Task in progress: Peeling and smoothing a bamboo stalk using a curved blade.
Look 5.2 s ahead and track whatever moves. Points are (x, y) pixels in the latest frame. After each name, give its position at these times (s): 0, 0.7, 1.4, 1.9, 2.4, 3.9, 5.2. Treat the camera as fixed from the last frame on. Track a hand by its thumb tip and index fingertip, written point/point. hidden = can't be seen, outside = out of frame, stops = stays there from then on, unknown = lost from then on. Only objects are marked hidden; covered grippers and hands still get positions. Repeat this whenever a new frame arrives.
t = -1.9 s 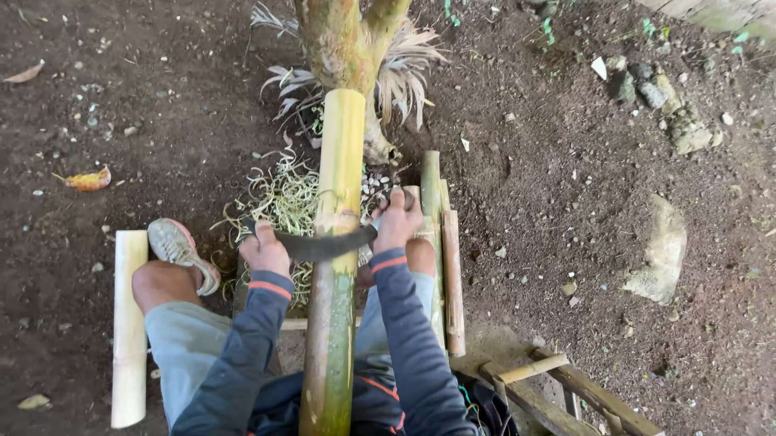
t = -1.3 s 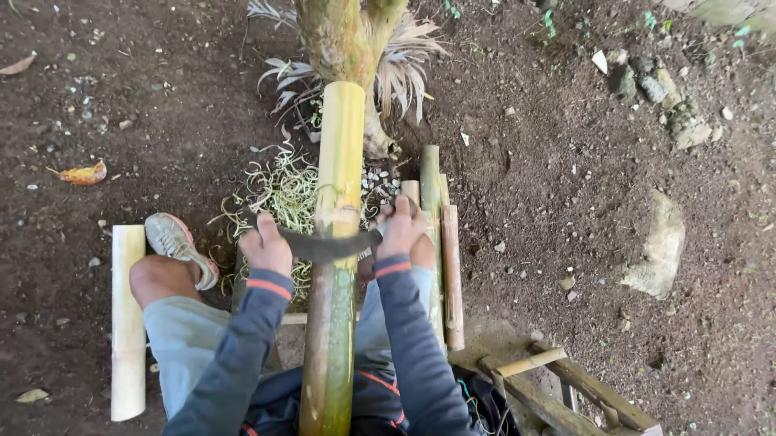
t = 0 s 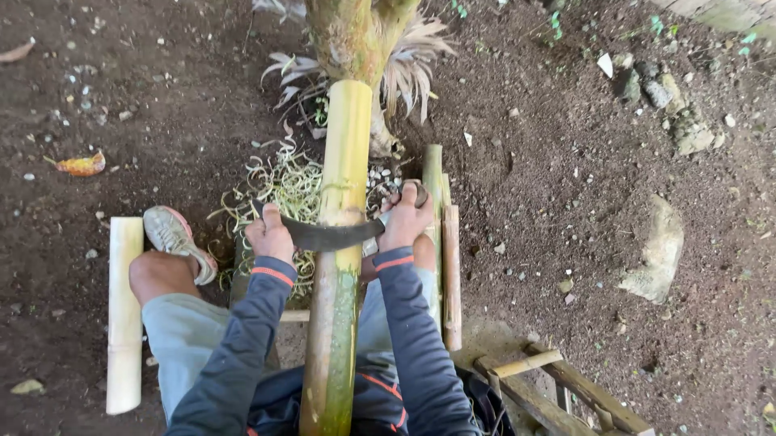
curved blade knife: (333, 237) (334, 221) (334, 212) (336, 218) (336, 189) (352, 176) (409, 186)
left hand: (268, 203)/(281, 227) (268, 192)/(269, 205) (273, 188)/(279, 203) (271, 190)/(283, 209) (272, 155)/(280, 175) (286, 139)/(299, 165) (350, 250)/(366, 226)
right hand: (410, 183)/(409, 183) (406, 167)/(405, 174) (403, 161)/(402, 170) (406, 171)/(407, 177) (408, 143)/(407, 152) (421, 135)/(419, 141) (465, 206)/(461, 207)

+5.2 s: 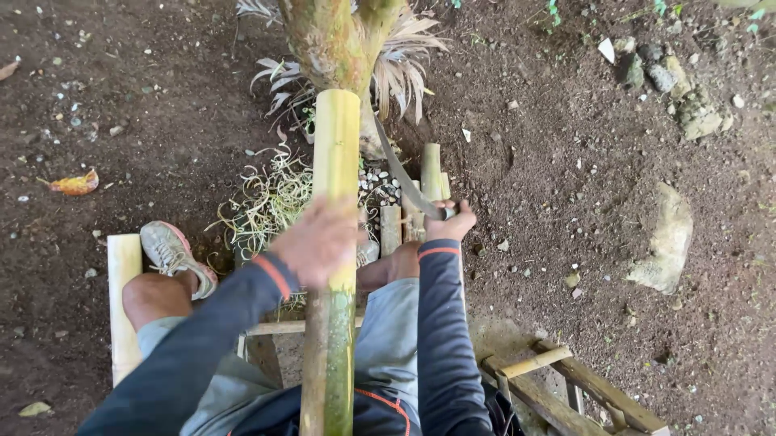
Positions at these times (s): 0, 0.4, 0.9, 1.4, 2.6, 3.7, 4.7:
curved blade knife: (405, 182) (401, 180) (365, 227) (387, 203) (338, 271) stops
left hand: (342, 257)/(358, 232) (295, 150)/(295, 143) (319, 239)/(305, 223) (350, 301)/(330, 278) (284, 235)/(297, 262) (265, 228)/(271, 260) (281, 236)/(285, 266)
right hand: (464, 202)/(460, 202) (453, 201)/(447, 204) (440, 205)/(430, 205) (447, 209)/(438, 214) (403, 221)/(393, 222) (386, 220)/(376, 224) (392, 220)/(383, 223)

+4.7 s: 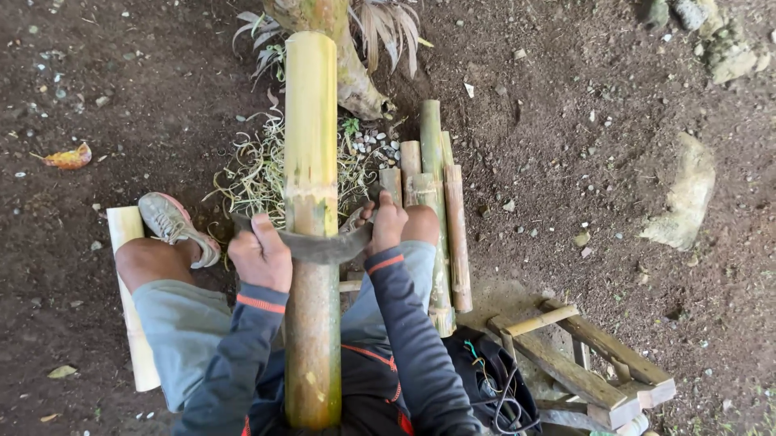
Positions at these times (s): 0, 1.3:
curved blade knife: (323, 249) (331, 184)
left hand: (261, 215)/(270, 246) (266, 134)/(272, 163)
right hand: (385, 193)/(375, 196) (396, 140)/(387, 140)

